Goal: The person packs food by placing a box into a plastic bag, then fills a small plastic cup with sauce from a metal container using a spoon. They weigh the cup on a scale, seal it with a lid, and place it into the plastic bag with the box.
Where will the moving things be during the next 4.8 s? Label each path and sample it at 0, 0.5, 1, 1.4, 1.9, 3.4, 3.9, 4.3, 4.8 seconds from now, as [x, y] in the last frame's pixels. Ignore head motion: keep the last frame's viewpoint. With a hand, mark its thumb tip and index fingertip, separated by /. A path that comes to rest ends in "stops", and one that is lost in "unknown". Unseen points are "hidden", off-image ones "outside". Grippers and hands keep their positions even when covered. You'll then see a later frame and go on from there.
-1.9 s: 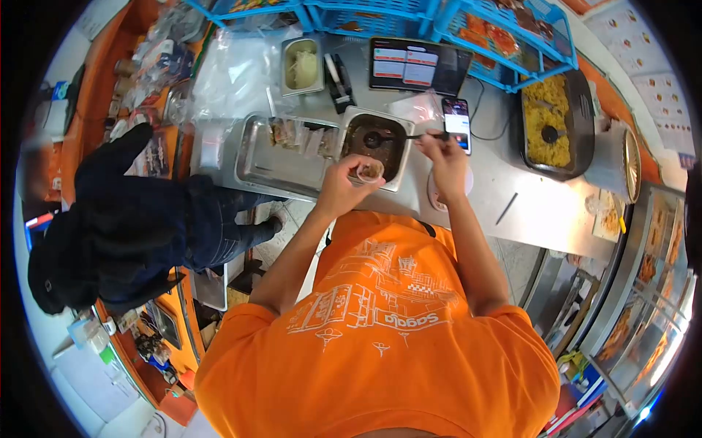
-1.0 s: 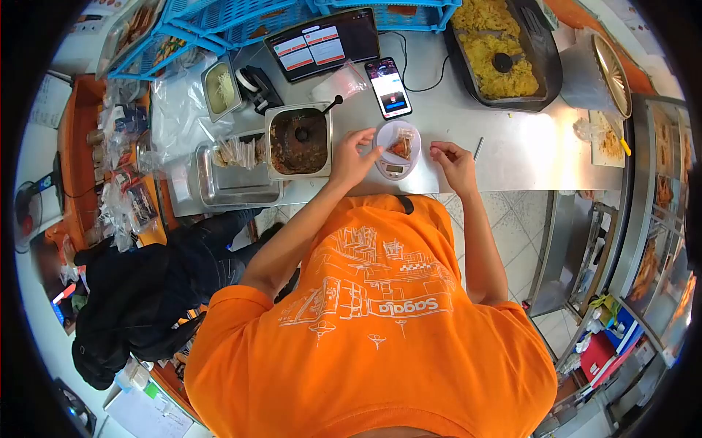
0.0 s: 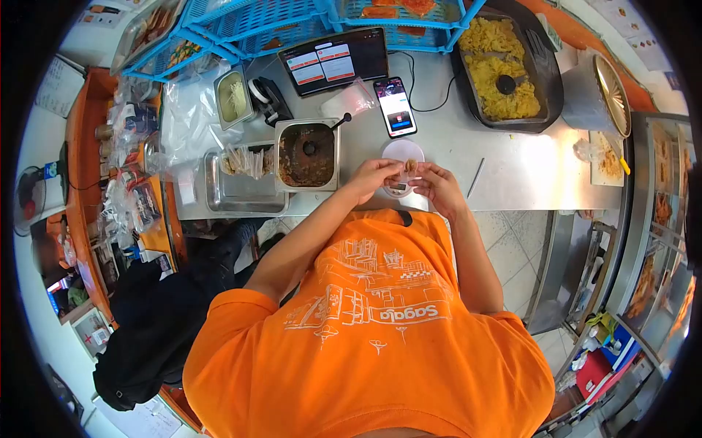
small clear sauce bag: [408, 172] [408, 184] [406, 172] [402, 183] [404, 183] [262, 165] stops
stack of small clear zip bags: [349, 102] [349, 102] [349, 102] [349, 102] [349, 102] [346, 103] [344, 102] [333, 104] [342, 103]
left hand: [399, 166]/[405, 167] [408, 184]/[406, 183] [400, 171]/[403, 158] [395, 176]/[397, 175] [397, 167]/[399, 173] [252, 160]/[247, 153] [271, 152]/[277, 153] [333, 84]/[324, 97] [344, 91]/[343, 95]
right hand: [421, 169]/[415, 165] [413, 183]/[417, 180] [418, 162]/[430, 169] [431, 139]/[429, 137] [419, 171]/[416, 178] [367, 95]/[374, 93] [365, 90]/[367, 88] [356, 96]/[357, 90] [361, 97]/[360, 93]

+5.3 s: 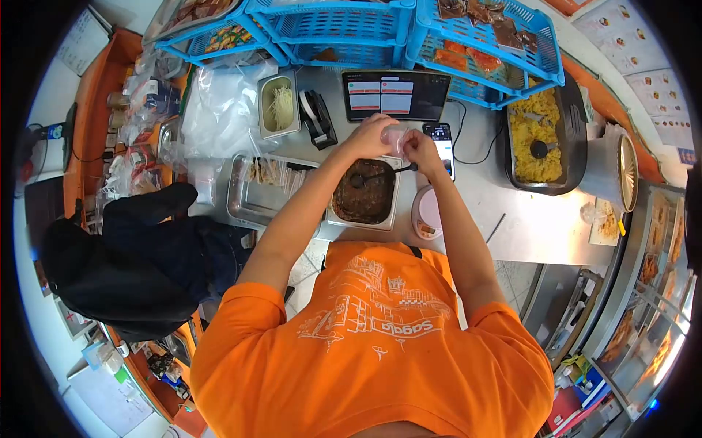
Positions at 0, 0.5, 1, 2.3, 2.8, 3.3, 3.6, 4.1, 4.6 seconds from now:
small black ladle: [386, 173] [386, 173] [386, 173] [386, 173] [386, 173] [386, 173] [386, 173] [376, 175] [377, 217]
small clear sauce bag: [397, 138] [392, 140] [428, 141] [435, 205] [428, 204] [423, 196] [404, 207] [352, 231] [331, 235]
left hand: [390, 144]/[397, 125] [383, 140]/[389, 130] [431, 159]/[424, 153] [427, 215]/[420, 211] [418, 200]/[418, 200] [421, 205]/[412, 204] [399, 205]/[396, 192] [361, 241]/[355, 219] [341, 244]/[335, 230]
right hand: [402, 146]/[401, 145] [396, 151]/[398, 152] [425, 154]/[429, 151] [443, 209]/[441, 202] [438, 208]/[433, 209] [433, 203]/[443, 202] [409, 211]/[417, 217] [397, 160]/[397, 156] [381, 217]/[382, 214]

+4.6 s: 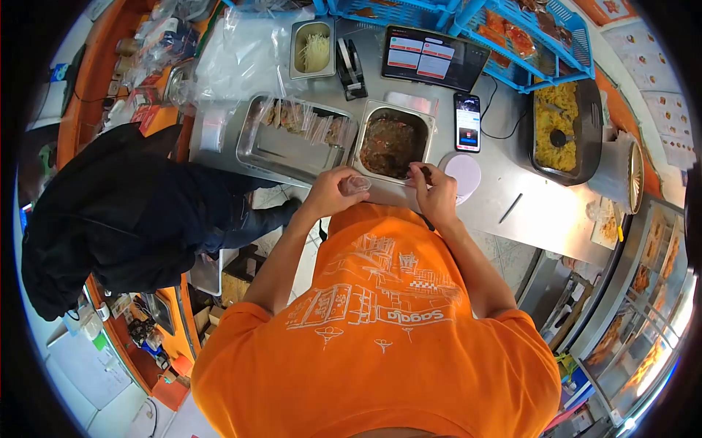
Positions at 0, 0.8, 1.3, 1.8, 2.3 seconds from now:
small black ladle: [410, 170] [400, 173] [422, 150] [445, 151] [444, 166]
small clear sauce bag: [355, 185] [356, 181] [358, 161] [397, 143] [401, 136]
left hand: [366, 196]/[360, 181] [368, 190]/[361, 176] [368, 173]/[362, 156] [402, 161]/[397, 146] [407, 155]/[405, 131]
right hand: [414, 170]/[414, 168] [406, 178]/[402, 173] [456, 152]/[444, 154] [476, 150]/[469, 146] [457, 183]/[457, 175]

